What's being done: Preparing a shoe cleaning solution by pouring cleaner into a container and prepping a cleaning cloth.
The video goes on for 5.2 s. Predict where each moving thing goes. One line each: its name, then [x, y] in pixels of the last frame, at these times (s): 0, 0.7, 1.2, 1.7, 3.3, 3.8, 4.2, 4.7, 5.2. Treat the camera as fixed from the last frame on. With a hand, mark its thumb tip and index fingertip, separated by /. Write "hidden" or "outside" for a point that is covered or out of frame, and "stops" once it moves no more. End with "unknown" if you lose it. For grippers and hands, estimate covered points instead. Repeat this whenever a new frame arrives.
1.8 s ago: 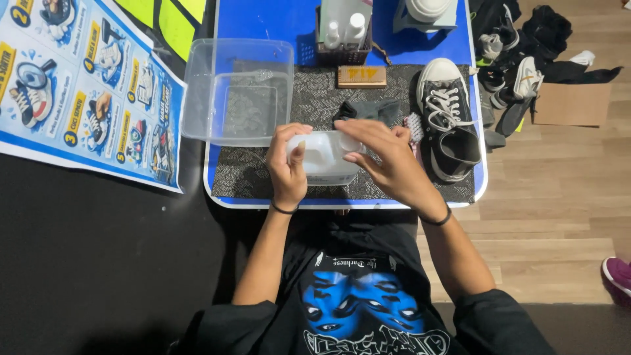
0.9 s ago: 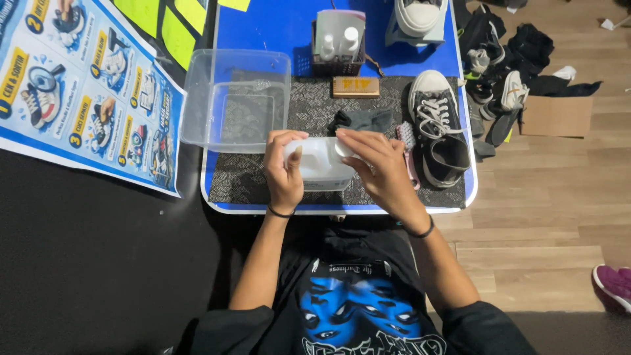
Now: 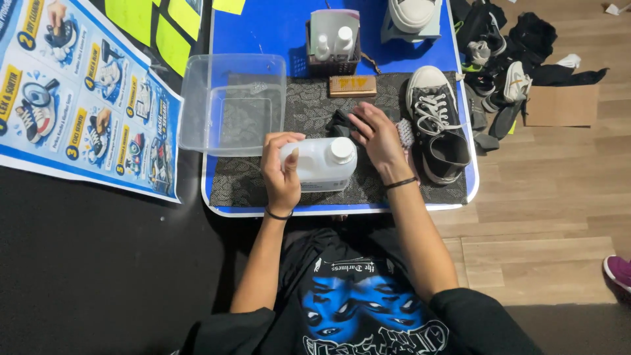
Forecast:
translucent shoe cleaner jug: [319, 164] [320, 162] [320, 162] [323, 162] hidden [253, 22] [251, 24] [246, 28] [246, 28]
gray and yellow cloth: [345, 122] [348, 123] [365, 128] [379, 147] [374, 134] [381, 130] [382, 132] [377, 151] [379, 112]
left hand: [290, 151]/[300, 144] [290, 149]/[300, 143] [288, 149]/[299, 143] [301, 145]/[309, 139] unknown
right hand: [368, 108]/[364, 101] [348, 132]/[347, 121] [376, 112]/[355, 88] [372, 134]/[376, 131] [360, 161]/[368, 141] [362, 160]/[367, 140] [371, 162]/[353, 146] [377, 147]/[371, 148] [373, 144]/[369, 110]

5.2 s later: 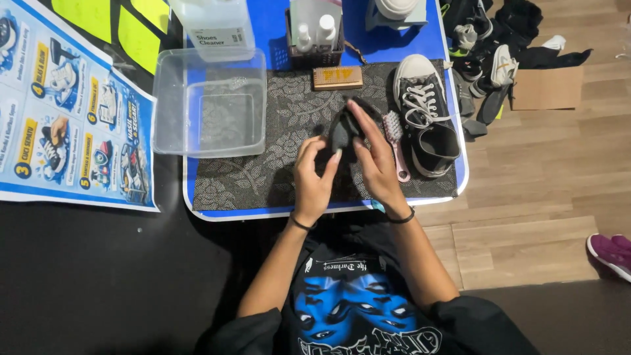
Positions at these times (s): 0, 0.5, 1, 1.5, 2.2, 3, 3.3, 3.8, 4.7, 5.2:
gray and yellow cloth: [348, 130] [347, 144] [344, 146] [345, 149] [345, 151] [325, 140] [331, 147] [345, 149] [327, 140] [340, 137]
left hand: [336, 151]/[332, 144] [325, 136]/[330, 131] [342, 150]/[334, 136] [327, 135]/[332, 144] [325, 139]/[337, 118] [305, 137]/[309, 124] [314, 141]/[324, 126] [335, 153]/[341, 143] [314, 146]/[320, 126] [321, 156]/[312, 116]
right hand: [357, 141]/[352, 106] [352, 139]/[366, 119] [371, 136]/[363, 127] [365, 143]/[368, 119] [366, 151]/[364, 119] [359, 121]/[359, 94] [352, 152]/[354, 110] [364, 124]/[372, 94] [374, 124]/[375, 94] [355, 133]/[341, 124]

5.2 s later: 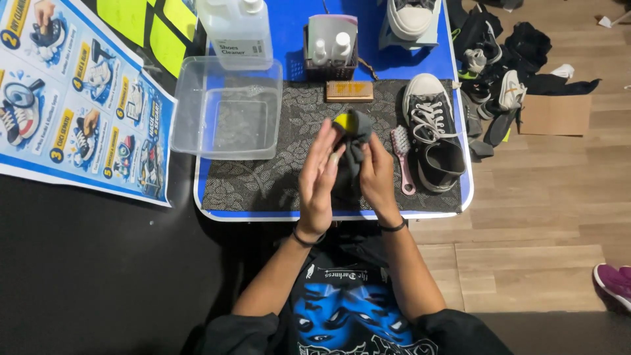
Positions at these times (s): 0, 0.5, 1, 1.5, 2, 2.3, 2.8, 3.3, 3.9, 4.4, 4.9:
gray and yellow cloth: [351, 146] [359, 135] [361, 167] [365, 165] [351, 149] [354, 156] [368, 179] [358, 135] [351, 156] [343, 162] [343, 162]
small white flip-cap bottle: [341, 46] [341, 46] [341, 46] [341, 46] [341, 46] [341, 46] [341, 46] [341, 46] [341, 46] [343, 43] [355, 63]
left hand: [333, 162]/[327, 124] [351, 159]/[343, 123] [345, 150]/[332, 117] [343, 155]/[340, 178] [311, 144]/[308, 157] [322, 148]/[323, 163] [346, 171]/[341, 161] [318, 140]/[319, 146] [339, 199]/[344, 181] [347, 195]/[350, 172] [341, 166]/[335, 134]
right hand: [365, 144]/[352, 135] [367, 145]/[365, 122] [378, 141]/[364, 129] [394, 137]/[375, 137] [398, 127]/[394, 118] [403, 137]/[390, 128] [420, 151]/[408, 126] [418, 135]/[411, 139] [372, 119]/[362, 101] [344, 52]/[346, 33] [363, 65]/[352, 48]

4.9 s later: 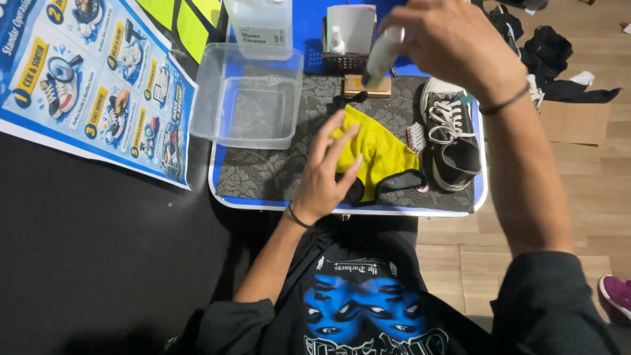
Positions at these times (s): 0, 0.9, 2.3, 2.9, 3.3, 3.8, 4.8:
small white flip-cap bottle: [383, 55] [340, 145] [335, 144] [320, 66] [257, 52] [245, 53] [248, 53]
left hand: [360, 159]/[356, 126] [351, 152]/[342, 131] [358, 147]/[340, 125] [342, 149]/[346, 134] [365, 172]/[366, 162] stops
right hand: [390, 58]/[380, 41] [350, 136]/[342, 125] [361, 159]/[364, 121] [346, 72]/[350, 42] [245, 55]/[254, 28] [232, 51]/[235, 22] [236, 50]/[242, 20]

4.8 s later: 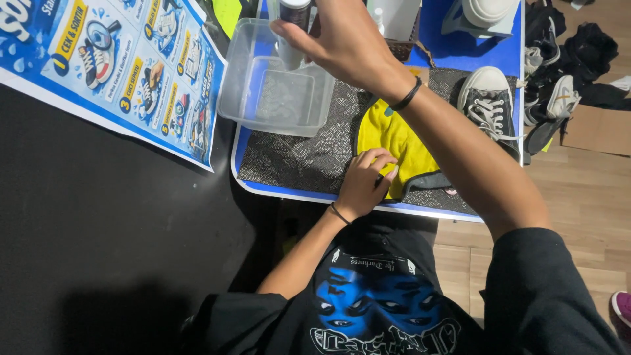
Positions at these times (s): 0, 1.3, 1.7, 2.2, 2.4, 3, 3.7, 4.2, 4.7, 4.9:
right hand: [279, 28]/outside [278, 22]/[292, 5] [278, 22]/[292, 5] [276, 24]/[287, 5] [275, 23]/[286, 6] [281, 6]/[292, 4] [277, 16]/[286, 8] [279, 18]/[287, 12] [276, 19]/[285, 8] [274, 19]/[283, 7]

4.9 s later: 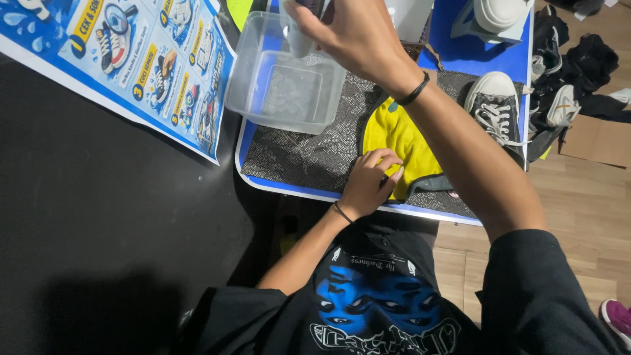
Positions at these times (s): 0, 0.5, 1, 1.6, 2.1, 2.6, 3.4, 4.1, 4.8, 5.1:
small white flip-cap bottle: [304, 22] [302, 21] [306, 17] [309, 20] [317, 33] [328, 44] [412, 124] [390, 149] [397, 141] [437, 101]
left hand: [399, 172]/[400, 164] [400, 172]/[401, 164] [400, 173]/[401, 165] [400, 172]/[401, 164] [400, 172]/[401, 163] [401, 171]/[400, 164] [360, 161]/[373, 126] [388, 164]/[395, 132] [403, 144]/[406, 99] [385, 153]/[388, 131]
right hand: [291, 12]/[301, 1] [288, 17]/[299, 7] [290, 14]/outside [293, 19]/outside [300, 36]/outside [325, 33]/[341, 25] [433, 114]/[412, 101] [406, 144]/[384, 148] [381, 169]/[391, 139] [418, 123]/[441, 89]

